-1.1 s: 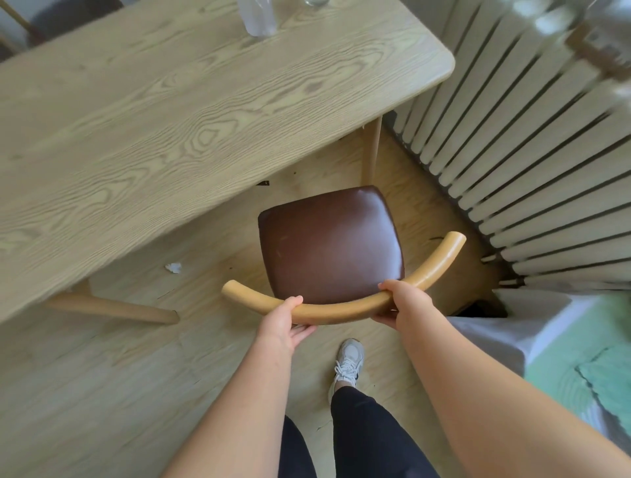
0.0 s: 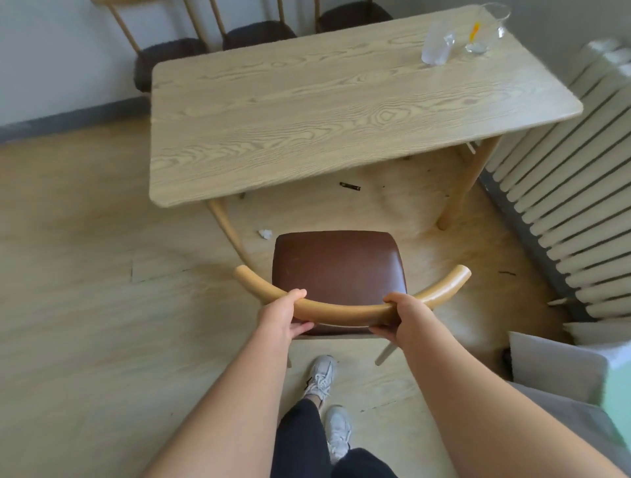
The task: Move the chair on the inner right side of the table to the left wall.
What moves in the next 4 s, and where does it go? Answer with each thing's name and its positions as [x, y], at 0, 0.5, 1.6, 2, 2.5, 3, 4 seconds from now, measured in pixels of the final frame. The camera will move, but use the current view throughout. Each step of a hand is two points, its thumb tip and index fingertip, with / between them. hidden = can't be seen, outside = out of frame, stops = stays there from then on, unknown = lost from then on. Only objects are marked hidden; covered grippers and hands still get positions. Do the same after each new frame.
wooden chair with brown seat: [339, 281] [232, 325] [10, 268] outside outside outside outside
left hand: [309, 293]/[297, 301] [195, 346]/[190, 359] outside outside outside outside outside
right hand: [373, 299]/[386, 310] [265, 332]/[289, 330] [35, 263]/[73, 261] [12, 197]/[47, 199] outside/[11, 133] outside/[10, 83] outside/[0, 34]

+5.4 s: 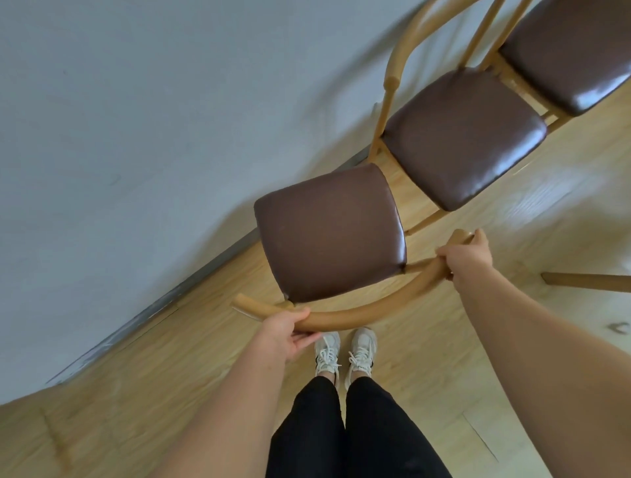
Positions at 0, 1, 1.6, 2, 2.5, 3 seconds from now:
wooden chair with brown seat: [331, 246] [325, 275] [333, 302] [333, 277] [311, 216] [309, 211]
left hand: [317, 315]/[309, 314] [253, 250]/[250, 251] [269, 315]/[265, 307] [268, 247]/[266, 235] [249, 198]/[247, 187] [234, 187]/[239, 178]
right hand: [436, 251]/[479, 230] [322, 382]/[341, 390] [316, 397]/[331, 413] [253, 343]/[268, 345] [220, 237]/[230, 239] [236, 228]/[235, 224]

